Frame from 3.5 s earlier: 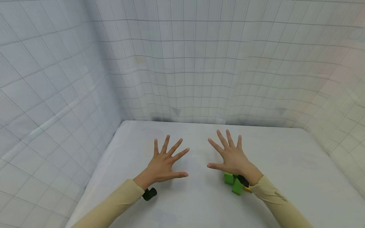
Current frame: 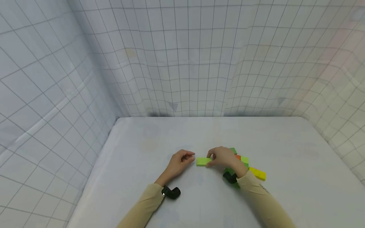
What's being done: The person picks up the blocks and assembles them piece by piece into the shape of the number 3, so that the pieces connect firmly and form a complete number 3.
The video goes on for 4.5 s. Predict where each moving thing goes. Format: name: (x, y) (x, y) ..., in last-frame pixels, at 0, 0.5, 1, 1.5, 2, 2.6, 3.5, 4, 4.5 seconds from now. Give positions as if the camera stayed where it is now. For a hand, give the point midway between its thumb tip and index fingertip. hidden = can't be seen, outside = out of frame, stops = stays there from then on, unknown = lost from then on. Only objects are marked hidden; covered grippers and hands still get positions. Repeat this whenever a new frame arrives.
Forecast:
green square block: (228, 171) (228, 171) (228, 171) (228, 171) (228, 173) (220, 165) (211, 161) stops
right hand: (202, 162) (198, 163) (196, 162) (209, 157) (221, 172) (213, 165) (203, 162) stops

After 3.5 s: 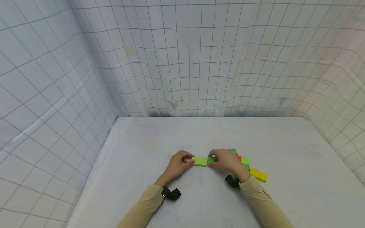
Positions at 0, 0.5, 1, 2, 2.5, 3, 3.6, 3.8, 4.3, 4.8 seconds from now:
green square block: (233, 151) (233, 151) (233, 151) (234, 153) (235, 154) (223, 151) (217, 151) (215, 153) stops
right hand: (203, 162) (201, 162) (200, 162) (218, 155) (231, 152) (218, 151) (212, 150) (211, 152) stops

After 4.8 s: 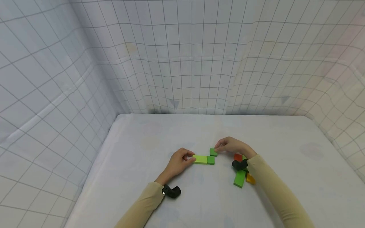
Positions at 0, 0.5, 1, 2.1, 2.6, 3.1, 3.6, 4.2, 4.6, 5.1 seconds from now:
dark green square block: (237, 165) (237, 165) (237, 165) (237, 165) (237, 165) (237, 165) (236, 164) (235, 166) (221, 170) (216, 169)
right hand: (209, 150) (209, 151) (210, 151) (233, 181) (229, 181) (234, 177) (233, 165) (228, 168) (218, 171) (213, 170)

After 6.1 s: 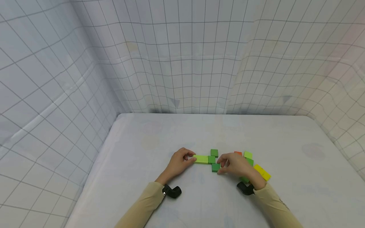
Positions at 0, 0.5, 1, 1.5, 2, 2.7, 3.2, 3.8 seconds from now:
red-orange square block: (238, 153) (237, 155) (237, 157) (232, 168) (226, 181) (219, 180) stops
right hand: (212, 169) (228, 156) (231, 159) (227, 171) (221, 184) (215, 183) stops

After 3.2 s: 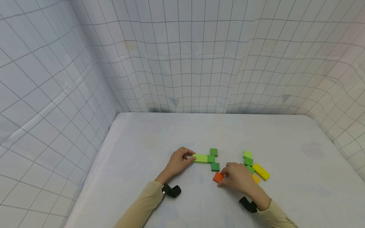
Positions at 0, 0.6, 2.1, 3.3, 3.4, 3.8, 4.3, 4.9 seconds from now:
green rectangular block: (250, 170) (250, 170) (243, 176) (227, 195) (222, 195) (211, 197) (202, 196) (200, 185)
right hand: (214, 181) (213, 180) (238, 172) (226, 195) (222, 197) (212, 198) (204, 194) (201, 184)

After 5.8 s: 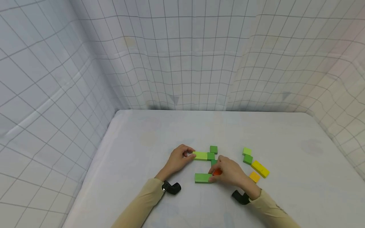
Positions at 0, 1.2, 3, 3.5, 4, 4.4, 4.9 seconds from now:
yellow-orange square block: (254, 177) (254, 177) (227, 191) (217, 195) (198, 196) (197, 195) (192, 194)
right hand: (203, 178) (205, 178) (221, 192) (210, 194) (192, 194) (194, 194) (187, 194)

